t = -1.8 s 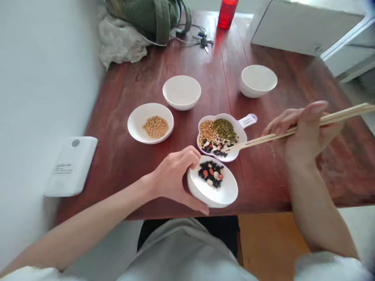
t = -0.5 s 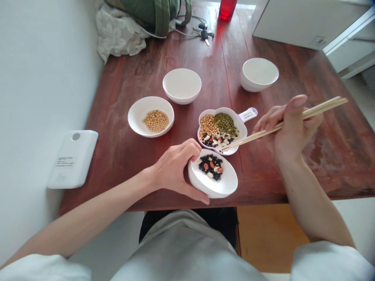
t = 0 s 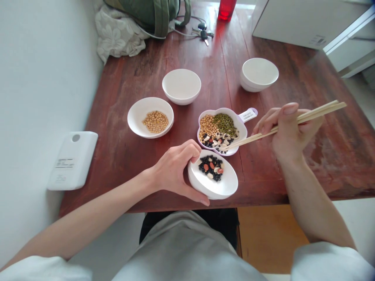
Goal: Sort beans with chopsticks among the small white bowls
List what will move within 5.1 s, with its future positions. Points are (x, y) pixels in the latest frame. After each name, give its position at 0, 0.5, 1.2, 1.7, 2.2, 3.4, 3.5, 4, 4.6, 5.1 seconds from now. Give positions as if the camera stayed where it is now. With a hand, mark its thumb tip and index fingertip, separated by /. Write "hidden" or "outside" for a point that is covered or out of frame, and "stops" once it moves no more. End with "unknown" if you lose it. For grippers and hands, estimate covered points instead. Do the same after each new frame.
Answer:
pair of wooden chopsticks: (286, 126) (288, 128) (264, 124) (265, 125) (272, 120) (261, 122) (261, 122) (277, 119) (263, 117) (266, 116)
right hand: (292, 101)/(263, 135) (315, 109)/(267, 134) (285, 104)/(253, 131) (281, 112)/(250, 132) (302, 98)/(262, 128) (269, 112)/(247, 133) (270, 111)/(248, 132) (302, 97)/(265, 128) (275, 106)/(249, 122) (290, 96)/(257, 122)

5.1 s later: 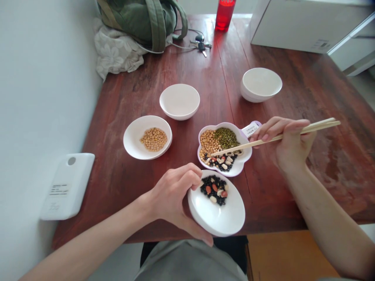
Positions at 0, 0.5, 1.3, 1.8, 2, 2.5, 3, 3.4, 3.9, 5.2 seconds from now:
pair of wooden chopsticks: (274, 139) (274, 141) (267, 140) (266, 141) (265, 142) (272, 141) (267, 141) (272, 142) (276, 142) (301, 143)
right hand: (302, 120)/(263, 143) (303, 121)/(263, 146) (292, 124)/(257, 145) (288, 128)/(255, 145) (282, 131)/(254, 150) (299, 122)/(261, 147) (286, 127)/(255, 149) (294, 124)/(260, 148) (302, 125)/(264, 151) (346, 126)/(292, 146)

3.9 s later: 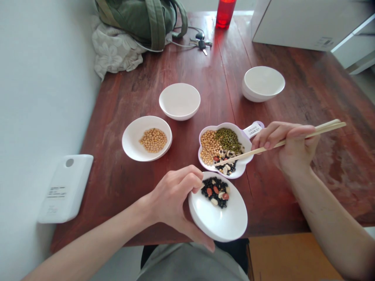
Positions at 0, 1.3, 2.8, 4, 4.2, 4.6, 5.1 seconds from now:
pair of wooden chopsticks: (281, 144) (307, 145) (301, 150) (304, 148) (305, 147) (307, 146) (305, 148)
right hand: (309, 126)/(267, 152) (359, 128)/(297, 148) (310, 150)/(276, 160) (310, 145)/(273, 159) (346, 129)/(290, 155) (329, 132)/(293, 156) (354, 120)/(297, 153)

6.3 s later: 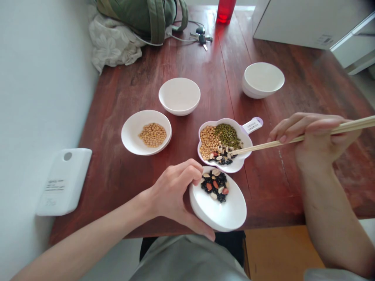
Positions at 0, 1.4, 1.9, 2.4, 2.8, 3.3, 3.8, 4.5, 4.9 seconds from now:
pair of wooden chopsticks: (304, 137) (302, 135) (293, 140) (287, 144) (296, 138) (291, 142) (291, 149) (291, 144) (321, 140)
left hand: (216, 248)/(196, 187) (215, 242)/(196, 189) (215, 237)/(196, 189) (215, 238)/(195, 189) (214, 239)/(195, 190) stops
right hand: (324, 121)/(293, 149) (354, 104)/(290, 141) (338, 103)/(285, 142) (307, 117)/(268, 144) (351, 98)/(292, 139) (339, 124)/(278, 146) (315, 139)/(272, 154) (292, 136)/(271, 148) (336, 126)/(292, 145)

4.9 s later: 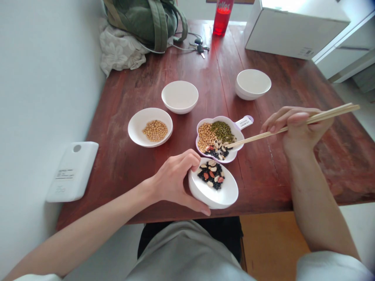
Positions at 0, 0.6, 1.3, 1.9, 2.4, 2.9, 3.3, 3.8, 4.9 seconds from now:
pair of wooden chopsticks: (292, 127) (292, 129) (281, 133) (282, 135) (283, 137) (280, 134) (286, 129) (277, 132) (282, 133)
right hand: (297, 114)/(273, 135) (291, 119)/(276, 139) (274, 123)/(260, 142) unknown

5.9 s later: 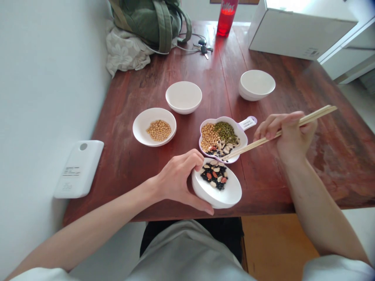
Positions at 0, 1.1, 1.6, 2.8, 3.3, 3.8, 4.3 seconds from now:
pair of wooden chopsticks: (279, 133) (277, 132) (291, 129) (281, 134) (284, 131) (278, 131) (271, 135)
right hand: (297, 111)/(271, 140) (288, 113)/(265, 140) (322, 101)/(281, 136) (285, 118)/(267, 142) (314, 101)/(278, 135) (308, 100)/(275, 132) (305, 103)/(273, 135)

